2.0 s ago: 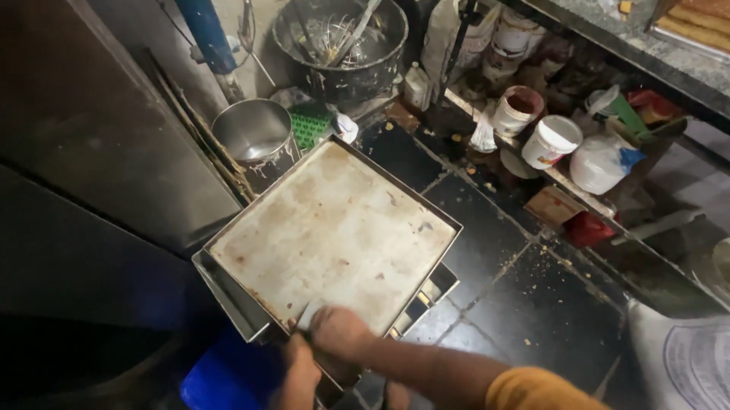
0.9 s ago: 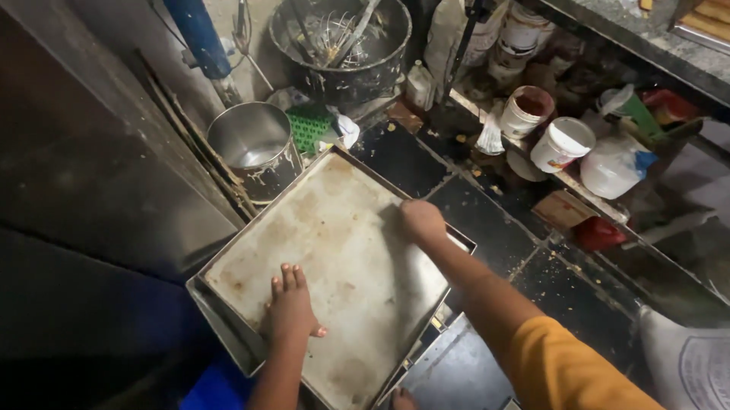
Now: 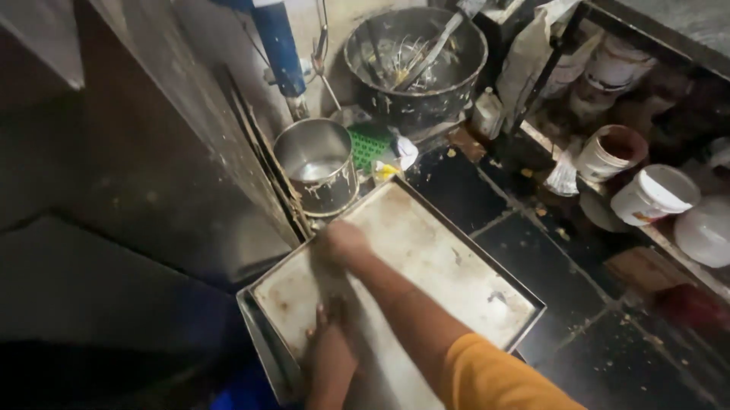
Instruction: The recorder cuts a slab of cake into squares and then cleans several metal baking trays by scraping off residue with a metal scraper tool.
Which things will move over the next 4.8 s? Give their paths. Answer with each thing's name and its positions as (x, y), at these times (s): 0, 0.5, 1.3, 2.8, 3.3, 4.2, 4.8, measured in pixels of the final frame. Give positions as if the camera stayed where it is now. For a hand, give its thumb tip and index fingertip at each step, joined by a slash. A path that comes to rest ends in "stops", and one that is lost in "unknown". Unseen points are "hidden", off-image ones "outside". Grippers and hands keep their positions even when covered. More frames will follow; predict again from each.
square metal baking tray: (394, 302) (395, 319) (398, 350) (347, 334) (353, 329) (488, 334) outside
flat metal scraper: (321, 233) (294, 273) (242, 351) outside outside (660, 301) outside
left hand: (357, 367)/(339, 302) (303, 357)/(266, 336) (274, 402)/(257, 393) (229, 391)/outside (242, 389)/outside (441, 307)/(431, 316) outside/(719, 336)
right hand: (326, 250)/(327, 243) (415, 215)/(418, 208) (269, 347)/(269, 342) outside outside (673, 330)/(687, 300) outside

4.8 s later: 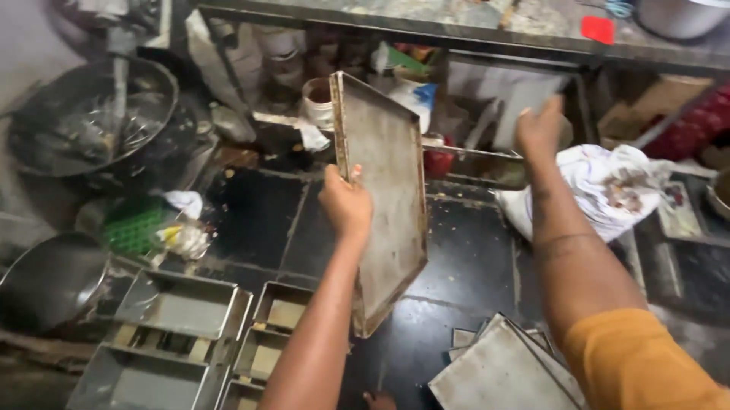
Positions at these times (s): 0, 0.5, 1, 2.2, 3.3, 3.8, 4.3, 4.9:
square metal baking tray: (383, 194) (410, 161) (405, 177) (418, 164) (412, 181) (362, 190) (266, 230) outside
flat metal scraper: (527, 105) (496, 122) (402, 62) (487, 120) (488, 139) (477, 147) (368, 128) (218, 284)
left hand: (358, 166)/(347, 180) (361, 147)/(348, 149) (381, 131)/(359, 130) (365, 123)/(359, 113) (392, 165)/(390, 128) (304, 195)/(296, 157) (153, 299)/(121, 266) outside
right hand: (522, 112)/(539, 100) (497, 116)/(505, 110) (407, 72)/(401, 54) (505, 132)/(496, 117) (494, 136)/(508, 133) (478, 135)/(495, 131) (361, 135)/(367, 146) (148, 267)/(192, 260)

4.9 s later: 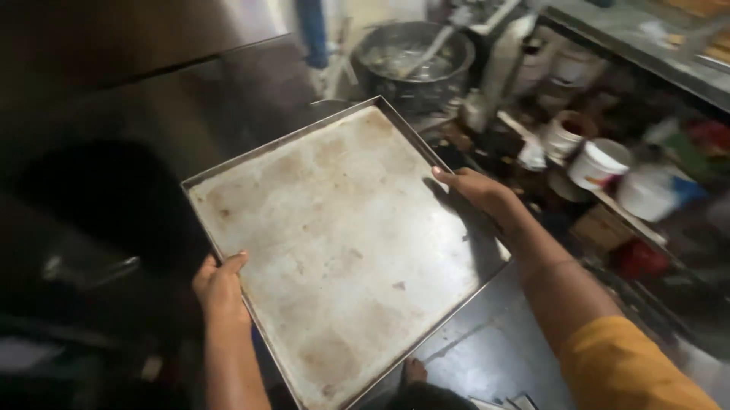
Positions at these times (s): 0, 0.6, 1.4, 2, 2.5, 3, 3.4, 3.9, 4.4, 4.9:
square metal baking tray: (346, 245) (218, 328) outside hidden hidden hidden hidden hidden hidden hidden
flat metal scraper: (456, 218) (242, 214) (70, 325) outside outside hidden hidden hidden hidden outside
left hand: (249, 255)/(239, 242) outside outside unknown
right hand: (437, 171)/(448, 191) (250, 212)/(269, 219) (40, 306)/(79, 317) outside outside unknown

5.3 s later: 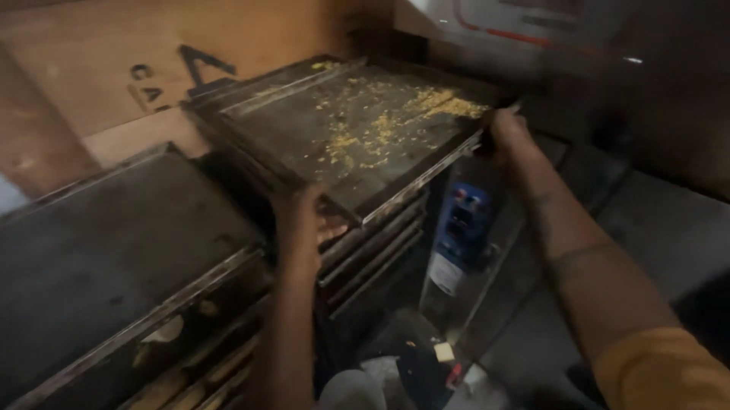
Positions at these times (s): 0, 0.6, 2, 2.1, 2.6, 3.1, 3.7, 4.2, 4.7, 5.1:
square metal baking tray: (365, 128) (435, 193) outside outside outside outside outside outside outside outside
flat metal scraper: (510, 108) hidden hidden hidden outside outside outside outside outside outside
left hand: (322, 181)/(315, 191) (398, 274)/(402, 246) outside outside outside outside outside outside outside outside
right hand: (490, 114)/(485, 124) (639, 229)/(634, 237) outside outside outside outside outside outside outside outside

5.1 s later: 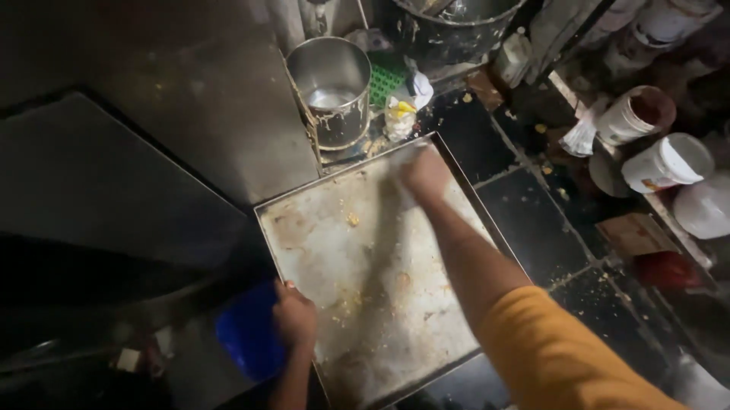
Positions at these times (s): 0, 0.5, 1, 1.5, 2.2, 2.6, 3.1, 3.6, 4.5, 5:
square metal baking tray: (386, 268) (396, 257) (408, 260) (395, 254) (401, 257) (400, 259) (404, 261) (409, 269) (707, 332) outside
flat metal scraper: (407, 177) (321, 175) (269, 197) (289, 274) (315, 311) (317, 337) (427, 313) (441, 315) outside (727, 374)
left hand: (292, 283)/(283, 280) (290, 281)/(279, 274) (303, 275)/(290, 262) (277, 263)/(283, 256) (292, 241)/(278, 242) (292, 241)/(269, 234) (300, 246)/(273, 229) (306, 251)/(296, 250) (701, 278)/(693, 269) outside
right hand: (400, 166)/(414, 157) (322, 193)/(330, 175) (285, 193)/(283, 190) (297, 281)/(294, 269) (328, 333)/(332, 328) (328, 364)/(333, 352) (422, 346)/(428, 335) (447, 342)/(448, 332) outside outside

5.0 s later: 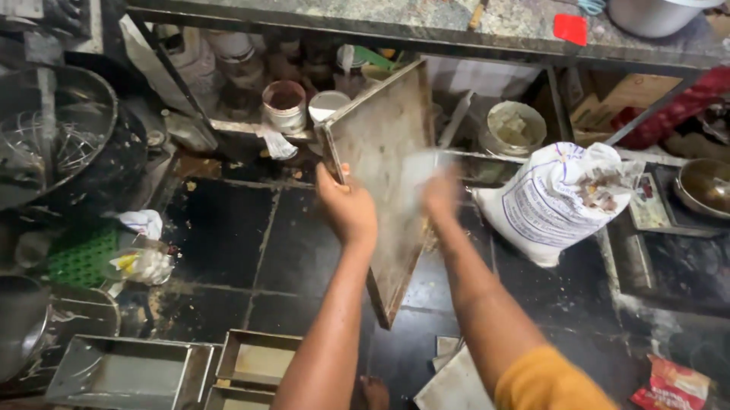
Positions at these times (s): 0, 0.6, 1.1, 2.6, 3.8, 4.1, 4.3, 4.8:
square metal baking tray: (386, 177) (324, 247) (208, 397) (231, 393) (232, 398) (238, 395) (240, 390) (261, 369)
flat metal scraper: (422, 177) (423, 199) (277, 302) (231, 356) (116, 310) outside outside outside
left hand: (340, 176)/(332, 168) (219, 280)/(216, 277) outside outside outside outside outside outside
right hand: (451, 180)/(470, 171) (421, 201)/(432, 186) (287, 304)/(280, 277) (246, 368)/(235, 331) (122, 307)/(124, 293) outside/(127, 400) outside outside

